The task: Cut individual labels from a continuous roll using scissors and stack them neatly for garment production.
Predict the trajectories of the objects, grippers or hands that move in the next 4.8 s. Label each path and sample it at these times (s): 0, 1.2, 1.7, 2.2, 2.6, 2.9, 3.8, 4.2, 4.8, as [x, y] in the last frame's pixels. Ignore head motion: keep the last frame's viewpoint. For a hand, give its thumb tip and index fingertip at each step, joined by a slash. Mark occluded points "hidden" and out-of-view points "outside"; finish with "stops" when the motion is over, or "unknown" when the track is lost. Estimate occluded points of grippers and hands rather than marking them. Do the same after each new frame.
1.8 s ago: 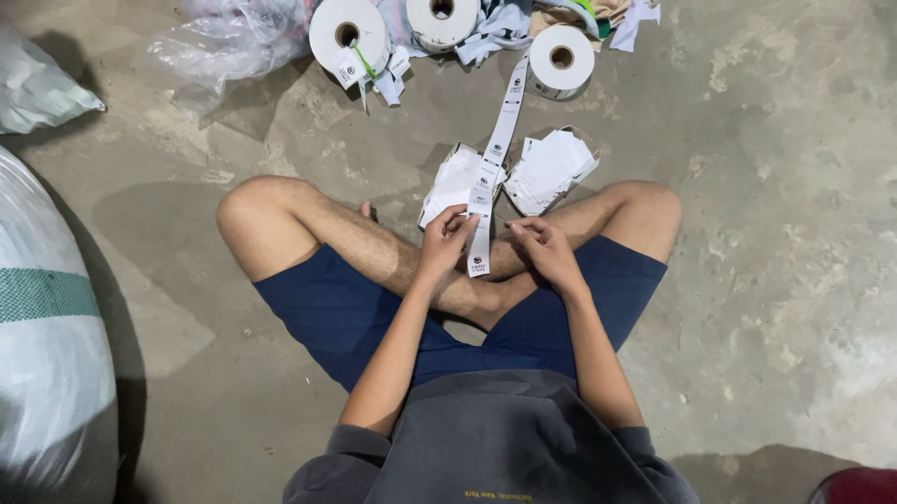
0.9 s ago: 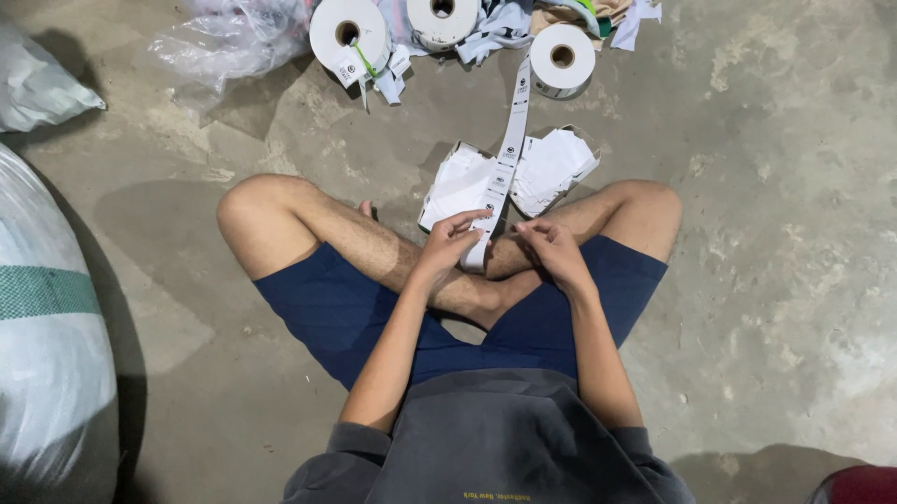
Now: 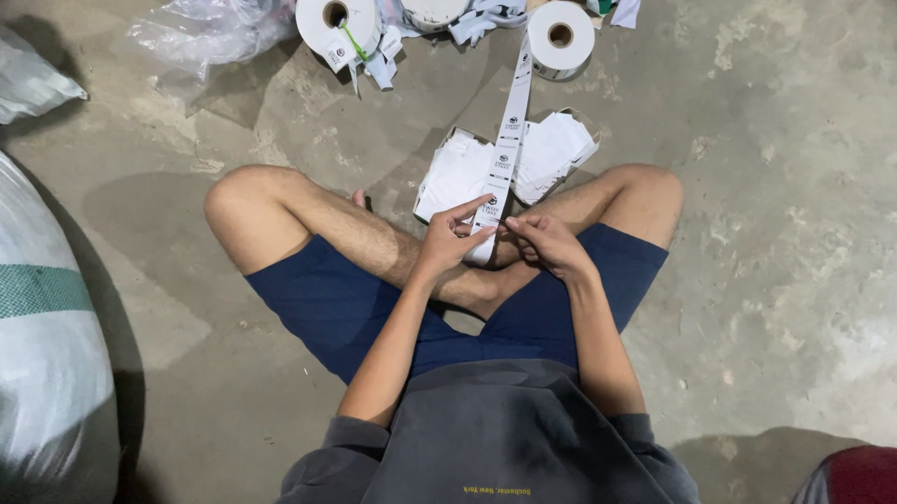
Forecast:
red thread snips: [510, 225] [511, 226] [512, 227] [511, 228] [511, 226] [511, 228] [513, 215] [519, 225] [557, 164]
printed label strip: [507, 151] [508, 155] [508, 154] [508, 155] [510, 153] [512, 154] [502, 138] [486, 132] [479, 128]
cut white label: hidden hidden hidden hidden hidden hidden [482, 243] [478, 232] [516, 178]
left hand: [495, 233]/[489, 194] [493, 240]/[487, 201] [498, 238]/[492, 196] [500, 240]/[494, 198] [501, 241]/[496, 198] [500, 242]/[497, 201] [496, 233]/[487, 190] [468, 204]/[455, 176] [436, 195]/[424, 178]
right hand: [501, 218]/[507, 234] [504, 225]/[509, 235] [504, 226]/[506, 234] [504, 226]/[507, 236] [500, 225]/[503, 236] [502, 224]/[504, 234] [511, 212]/[508, 225] [483, 238]/[517, 235] [527, 164]/[549, 177]

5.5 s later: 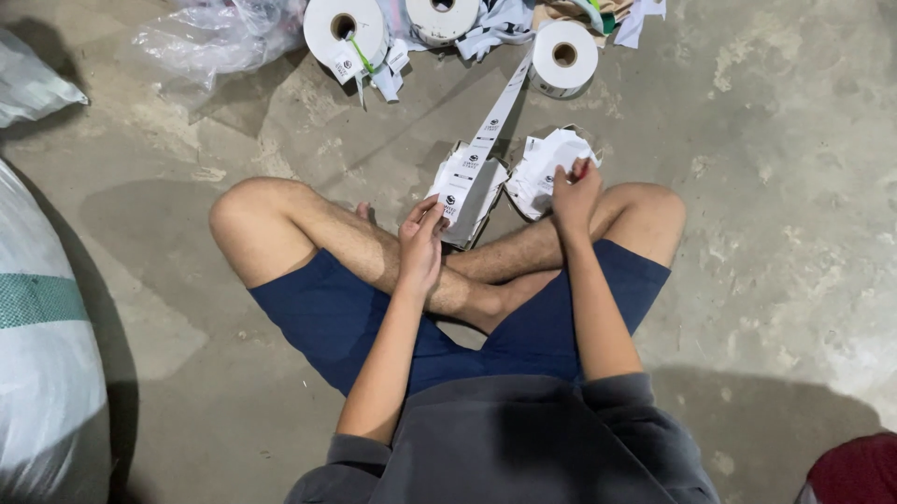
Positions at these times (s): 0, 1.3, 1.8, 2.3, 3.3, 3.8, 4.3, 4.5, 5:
red thread snips: [582, 168] [520, 229] [548, 218] [536, 225] [522, 233] stops
printed label strip: [485, 140] [500, 169] stops
left hand: [441, 205]/[439, 195] [493, 220]/[496, 220] [488, 227]/[488, 218] [489, 230]/[484, 218] [488, 244]/[487, 213] [497, 249]/[498, 211] stops
right hand: [562, 167]/[576, 175] [480, 247]/[519, 247] [498, 225]/[533, 235] [511, 218]/[530, 233] [516, 236]/[514, 225] [518, 237]/[518, 235] [512, 242]/[511, 239] stops

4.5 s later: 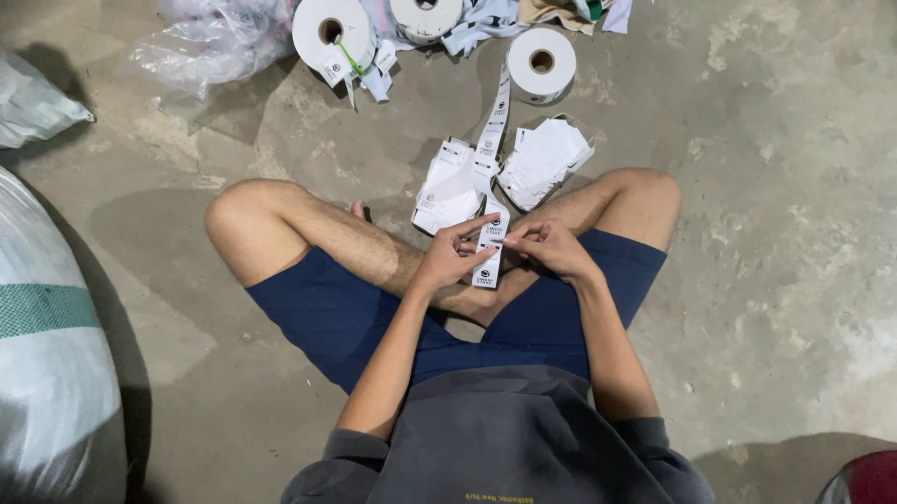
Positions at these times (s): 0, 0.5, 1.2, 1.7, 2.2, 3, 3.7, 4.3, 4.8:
red thread snips: [513, 239] [513, 239] [514, 239] [514, 237] [513, 237] [510, 238] [511, 238] [537, 210] [596, 157]
printed label strip: [484, 169] [484, 169] [484, 170] [486, 167] [484, 167] [485, 167] [485, 167] [488, 146] [486, 152]
cut white label: hidden hidden hidden hidden hidden hidden [490, 266] [483, 248] [558, 156]
left hand: [491, 256]/[493, 218] [489, 255]/[491, 217] [496, 255]/[497, 215] [493, 252]/[495, 214] [495, 252]/[497, 214] [496, 254]/[499, 216] [495, 254]/[499, 215] [485, 233]/[469, 184] [439, 208]/[435, 199]
right hand: [505, 241]/[504, 237] [505, 240]/[505, 238] [505, 241]/[505, 238] [506, 239]/[507, 236] [505, 239]/[504, 236] [499, 240]/[500, 239] [500, 239]/[506, 241] [521, 209]/[511, 216] [567, 149]/[568, 162]

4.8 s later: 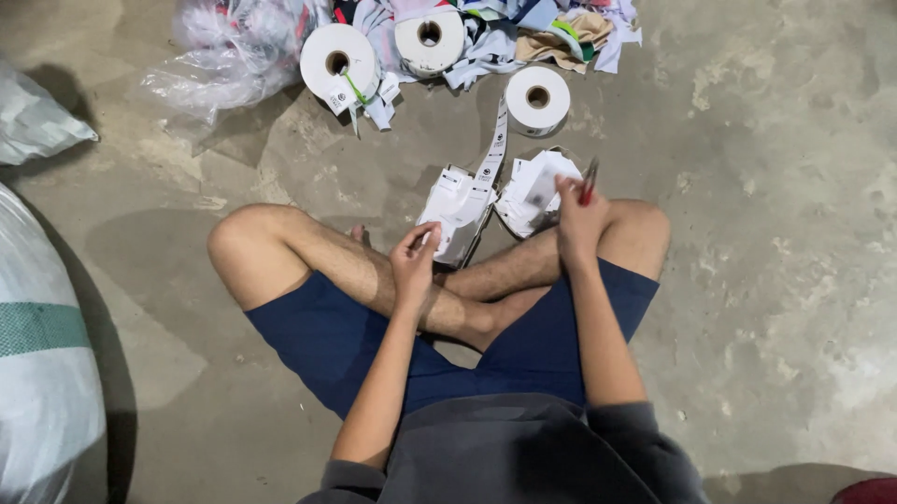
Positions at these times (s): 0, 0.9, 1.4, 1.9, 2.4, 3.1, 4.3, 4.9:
red thread snips: [589, 183] [542, 241] [526, 240] [515, 247] [516, 245] [508, 245] [508, 250] [509, 253]
printed label strip: [484, 176] [506, 181] [483, 175] [484, 182] [479, 185] [487, 190] [493, 190] [494, 189]
left hand: [437, 229]/[434, 220] [490, 243]/[491, 236] [460, 224]/[463, 218] [463, 236]/[441, 204] [480, 240]/[479, 222] [488, 253]/[482, 222] [495, 256]/[488, 217] [496, 261]/[492, 222]
right hand: [560, 175]/[562, 187] [499, 246]/[536, 263] [481, 256]/[521, 265] [483, 259]/[515, 268] [511, 244]/[505, 253] [501, 250]/[500, 240] stops

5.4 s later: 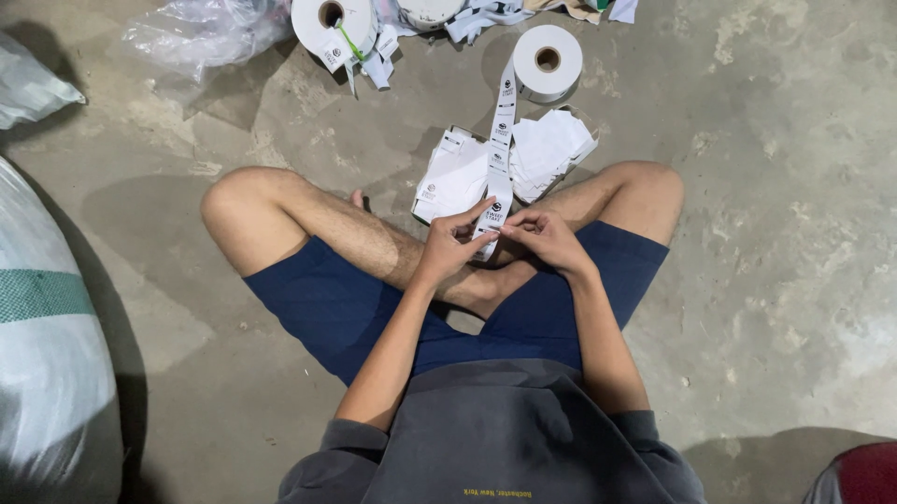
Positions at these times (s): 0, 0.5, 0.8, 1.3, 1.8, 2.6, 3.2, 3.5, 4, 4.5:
red thread snips: [512, 227] [511, 227] [510, 228] [509, 228] [510, 228] [527, 216] [593, 164] [593, 132] [548, 157] [523, 203]
printed label strip: [499, 157] [500, 159] [498, 159] [500, 159] [501, 158] [490, 145] [478, 146] [466, 140] [479, 142] [498, 157]
cut white label: hidden hidden hidden hidden hidden [479, 236] [553, 156] [549, 130] [531, 143] [537, 141]
left hand: [495, 238]/[494, 199] [496, 238]/[493, 197] [496, 237]/[494, 195] [497, 243]/[495, 202] [501, 244]/[500, 204] [485, 226]/[470, 182] [453, 198]/[445, 182] [427, 195]/[412, 177] [446, 205]/[432, 180] [466, 201]/[477, 199]
right hand: [502, 230]/[498, 222] [500, 229]/[498, 224] [501, 229]/[498, 224] [489, 232]/[492, 231] [490, 230]/[495, 232] [505, 218]/[504, 218] [564, 154]/[566, 166] [567, 124]/[571, 141] [536, 152]/[540, 147] [492, 201]/[500, 218]

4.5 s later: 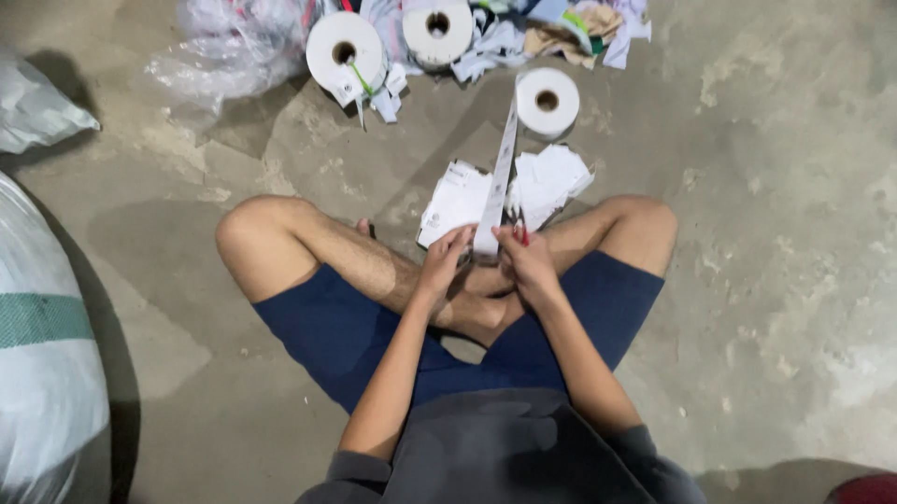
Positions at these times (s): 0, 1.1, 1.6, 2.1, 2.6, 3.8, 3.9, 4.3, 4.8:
red thread snips: [523, 230] [584, 104] [535, 217] [576, 230] [541, 236] [513, 259] [511, 257] [509, 265] [514, 258]
white label roll: [547, 104] [547, 95] [542, 70] stops
printed label strip: [499, 185] [474, 173] [502, 176] [521, 198] [501, 171] [485, 179] stops
left hand: [468, 227]/[478, 225] [449, 228]/[455, 231] [495, 257]/[495, 259] [506, 277]/[499, 286] [495, 255]/[489, 247] [485, 261]/[484, 231] stops
right hand: [493, 227]/[501, 243] [561, 94]/[555, 104] [495, 226]/[528, 235] [533, 216]/[558, 247] [501, 233]/[534, 256] [510, 253]/[500, 252] [509, 253]/[500, 254] [504, 264]/[498, 257] [506, 259]/[506, 249]

